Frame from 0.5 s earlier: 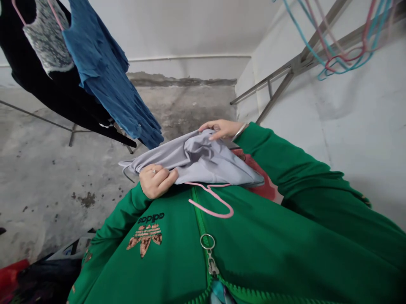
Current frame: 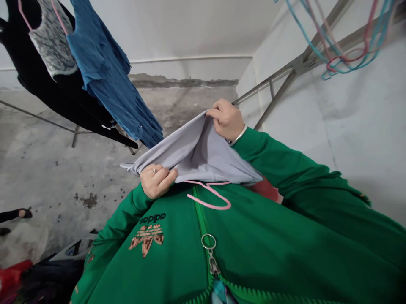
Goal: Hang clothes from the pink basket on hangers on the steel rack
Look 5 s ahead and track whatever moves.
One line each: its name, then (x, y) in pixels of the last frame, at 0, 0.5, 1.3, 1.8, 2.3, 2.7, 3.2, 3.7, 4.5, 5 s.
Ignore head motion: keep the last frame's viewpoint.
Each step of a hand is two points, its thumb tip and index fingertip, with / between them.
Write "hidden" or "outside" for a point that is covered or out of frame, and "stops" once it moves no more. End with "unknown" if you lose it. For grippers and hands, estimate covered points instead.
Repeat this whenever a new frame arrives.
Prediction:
light grey shirt: (193, 154) (190, 159) (189, 148) (195, 142) (199, 134) (198, 131) (182, 114) (164, 107) (203, 135) (208, 137)
pink plastic hanger: (208, 187) (197, 169) (173, 130) (166, 117) (191, 90) (197, 88) (161, 52) (145, 37) (188, 93) (172, 45)
left hand: (170, 175)/(177, 173) (164, 166)/(171, 163) (140, 140)/(145, 135) (142, 130)/(145, 124) (128, 128)/(125, 124) (113, 124)/(115, 120) (139, 73)/(139, 80) (122, 61)/(120, 67) (159, 97)/(163, 101) (149, 117)/(151, 106)
right hand: (214, 117)/(205, 116) (204, 146)/(196, 141) (228, 136)/(227, 136) (231, 118)/(232, 120) (257, 102)/(257, 106) (256, 104)/(255, 107) (248, 86)/(249, 84) (233, 99)/(235, 111) (244, 131)/(238, 134) (222, 104)/(214, 108)

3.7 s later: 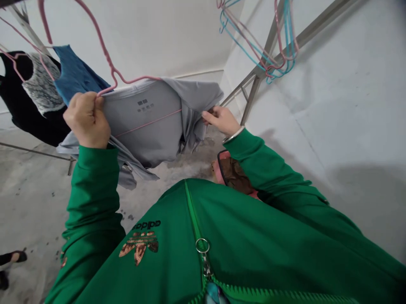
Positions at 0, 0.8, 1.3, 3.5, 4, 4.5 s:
light grey shirt: (152, 125) (180, 143) (179, 146) (103, 86) stops
pink plastic hanger: (117, 78) (160, 113) (141, 82) hidden hidden hidden
khaki shirt: (236, 176) (236, 176) hidden (247, 159) (286, 143) (256, 135)
left hand: (100, 98)/(100, 102) (134, 120)/(141, 121) (131, 137)/(132, 127) (204, 181)/(208, 183) (228, 166)/(225, 170) (224, 130)/(219, 131)
right hand: (200, 110)/(206, 119) (212, 135)/(210, 138) (183, 118)/(181, 121) (235, 167)/(235, 165) (267, 156)/(256, 159) (228, 170)/(218, 167)

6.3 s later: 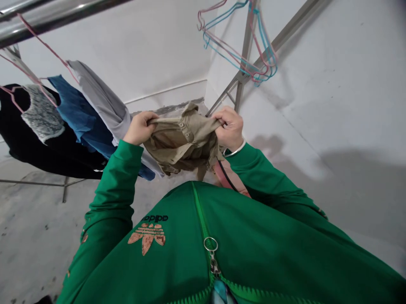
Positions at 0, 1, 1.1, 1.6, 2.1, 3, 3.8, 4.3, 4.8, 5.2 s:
khaki shirt: (184, 142) (174, 151) (177, 153) (190, 161) (186, 175) (167, 158) (195, 162) (184, 162) (203, 155) (205, 154)
thin pink hanger: (235, 41) (235, 41) (235, 41) (235, 41) (235, 41) (231, 69) (213, 126) (226, 157) (218, 138) (226, 121)
left hand: (155, 125)/(160, 119) (146, 145)/(152, 138) (146, 148)/(150, 142) (165, 146)/(162, 144) (177, 146)/(175, 150) (158, 129)/(157, 127) (175, 145)/(175, 148) (171, 135)/(172, 138) (199, 143)/(203, 143) (189, 136)/(191, 135)
right hand: (212, 123)/(208, 122) (191, 131)/(192, 130) (197, 130)/(198, 127) (223, 134)/(217, 133) (235, 80)/(238, 72) (232, 118)/(232, 113) (210, 138)/(219, 138) (244, 156)/(232, 154) (216, 138)/(214, 145) (232, 120)/(232, 116)

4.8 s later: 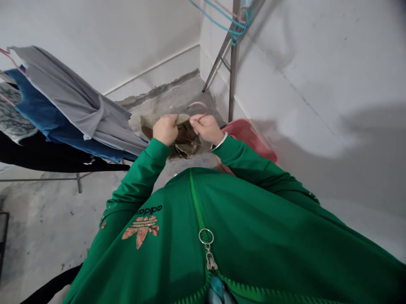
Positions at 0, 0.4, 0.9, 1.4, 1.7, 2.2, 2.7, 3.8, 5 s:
khaki shirt: (181, 138) (185, 136) (180, 143) (180, 144) (180, 146) (179, 147) (176, 144) (167, 141) (180, 140)
thin pink hanger: (195, 117) (200, 95) (188, 97) (159, 122) (161, 129) (161, 126) (157, 126) (141, 123) (187, 110)
left hand: (175, 125)/(181, 124) (164, 118)/(167, 117) (156, 122)/(157, 123) (148, 130)/(149, 124) (154, 137)/(158, 133) (151, 132)/(154, 127) (147, 135)/(152, 126) (132, 127)/(139, 121) (136, 133)/(132, 127)
right hand: (189, 117)/(191, 125) (201, 93)/(202, 88) (204, 126)/(204, 121) (212, 124)/(219, 97) (211, 126)/(208, 113) (212, 118)/(211, 113) (215, 115)/(210, 111) (198, 123)/(192, 119) (207, 116)/(208, 120)

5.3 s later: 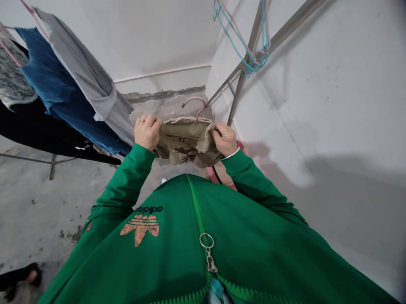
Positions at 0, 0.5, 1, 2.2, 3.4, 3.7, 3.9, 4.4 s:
khaki shirt: (185, 142) (180, 140) (176, 139) (187, 147) (195, 157) (189, 154) (189, 148) (156, 107)
thin pink hanger: (195, 119) (183, 109) (187, 103) (200, 121) (188, 130) (181, 114) (165, 83) outside
left hand: (160, 125)/(164, 125) (154, 117)/(156, 114) (155, 113)/(155, 111) (157, 139)/(154, 139) (164, 133)/(167, 133) (152, 120)/(156, 119) (146, 117)/(139, 103) (160, 158)/(165, 156)
right hand: (211, 130)/(209, 133) (217, 133)/(215, 132) (205, 131)/(210, 132) (214, 90)/(215, 111) (197, 124)/(193, 119) unknown

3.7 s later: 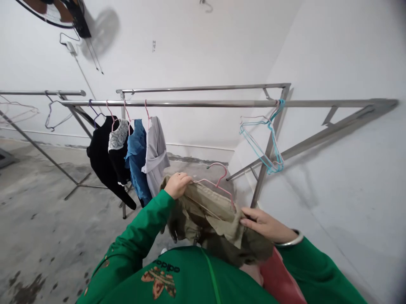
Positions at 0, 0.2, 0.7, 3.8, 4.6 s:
khaki shirt: (213, 224) (213, 216) (185, 168) (189, 149) (189, 149)
thin pink hanger: (216, 186) (214, 167) (178, 117) hidden (166, 112)
white garment: hidden hidden hidden (298, 264) (224, 200)
left hand: (190, 180)/(192, 181) (186, 177)/(185, 167) (182, 216)/(186, 216) unknown

